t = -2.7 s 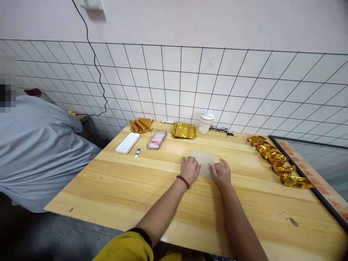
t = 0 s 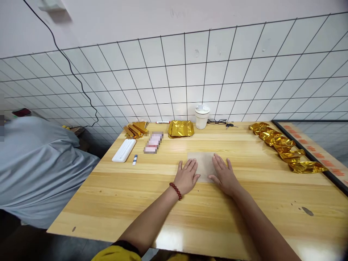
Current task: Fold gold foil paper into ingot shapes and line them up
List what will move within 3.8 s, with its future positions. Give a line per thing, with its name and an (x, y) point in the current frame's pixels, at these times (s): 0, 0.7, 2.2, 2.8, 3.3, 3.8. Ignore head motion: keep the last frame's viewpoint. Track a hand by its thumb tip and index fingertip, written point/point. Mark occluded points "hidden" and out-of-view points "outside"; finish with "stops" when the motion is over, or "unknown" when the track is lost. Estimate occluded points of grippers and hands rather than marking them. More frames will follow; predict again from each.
right hand: (207, 175)/(210, 158) (202, 177)/(205, 163) (200, 179)/(201, 164) (206, 174)/(207, 161) (209, 171)/(212, 159) (201, 184)/(198, 166)

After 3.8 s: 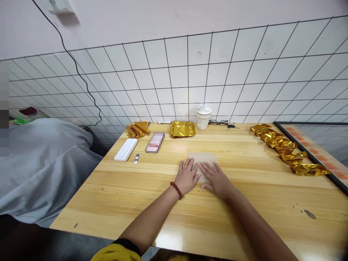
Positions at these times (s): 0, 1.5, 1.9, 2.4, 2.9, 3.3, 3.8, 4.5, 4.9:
left hand: (200, 176)/(199, 164) (200, 175)/(199, 164) (205, 179)/(203, 164) (211, 185)/(206, 166) (208, 180)/(200, 163) (202, 173)/(194, 160) (208, 178)/(204, 164) (200, 172)/(200, 162) (200, 172)/(199, 162)
right hand: (201, 184)/(199, 166) (208, 174)/(210, 161) (208, 173)/(212, 160) (209, 173)/(212, 160) (209, 172)/(212, 160) (209, 172)/(212, 161) (209, 173)/(212, 161) (206, 177)/(207, 161) (202, 181)/(202, 165)

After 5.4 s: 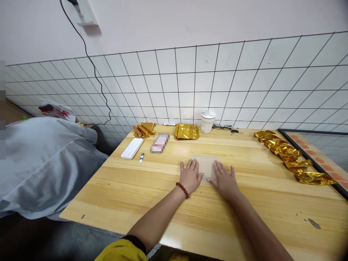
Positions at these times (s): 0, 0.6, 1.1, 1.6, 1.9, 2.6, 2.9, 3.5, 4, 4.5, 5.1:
left hand: (203, 173)/(200, 163) (203, 173)/(197, 162) (210, 184)/(210, 169) (209, 184)/(209, 170) (208, 183)/(210, 169) (207, 177)/(204, 166) (205, 174)/(201, 166) (202, 173)/(199, 164) (196, 169)/(194, 163) (204, 175)/(202, 163) (206, 183)/(208, 173)
right hand: (209, 176)/(212, 165) (211, 174)/(216, 164) (204, 188)/(203, 167) (204, 187)/(203, 167) (204, 184)/(205, 166) (206, 179)/(207, 166) (209, 176)/(211, 165) (212, 173)/(216, 164) (212, 172)/(217, 164) (209, 179)/(211, 162) (206, 184)/(206, 168)

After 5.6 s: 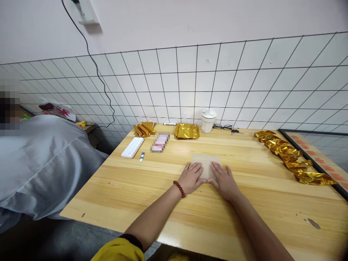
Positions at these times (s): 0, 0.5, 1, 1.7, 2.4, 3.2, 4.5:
left hand: (206, 181)/(205, 169) (203, 174)/(201, 169) (202, 174)/(201, 168) (207, 184)/(209, 171) stops
right hand: (209, 178)/(209, 166) (211, 174)/(213, 165) (212, 173)/(217, 163) (207, 183)/(206, 167) (207, 181)/(208, 166) (209, 177)/(213, 165) (213, 173)/(220, 161)

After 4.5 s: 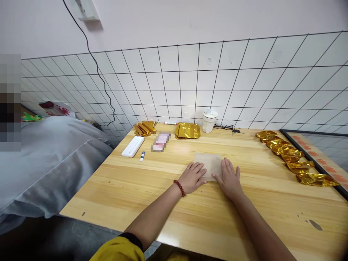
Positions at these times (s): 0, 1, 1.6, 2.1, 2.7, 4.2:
right hand: (213, 173)/(221, 161) (210, 177)/(213, 165) (214, 172)/(220, 161) (206, 185)/(206, 168) (211, 175)/(213, 165) (208, 181)/(208, 166)

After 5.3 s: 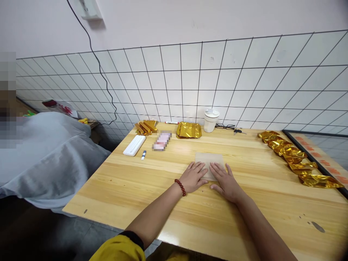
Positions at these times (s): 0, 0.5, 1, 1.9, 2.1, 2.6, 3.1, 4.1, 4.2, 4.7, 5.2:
right hand: (210, 184)/(208, 167) (209, 186)/(207, 168) (213, 175)/(216, 164) (210, 182)/(210, 166) (211, 179)/(212, 164) (213, 175)/(217, 164) (208, 187)/(207, 167) (214, 177)/(217, 164) (214, 177)/(218, 163) (207, 189)/(206, 168) (207, 187)/(207, 168)

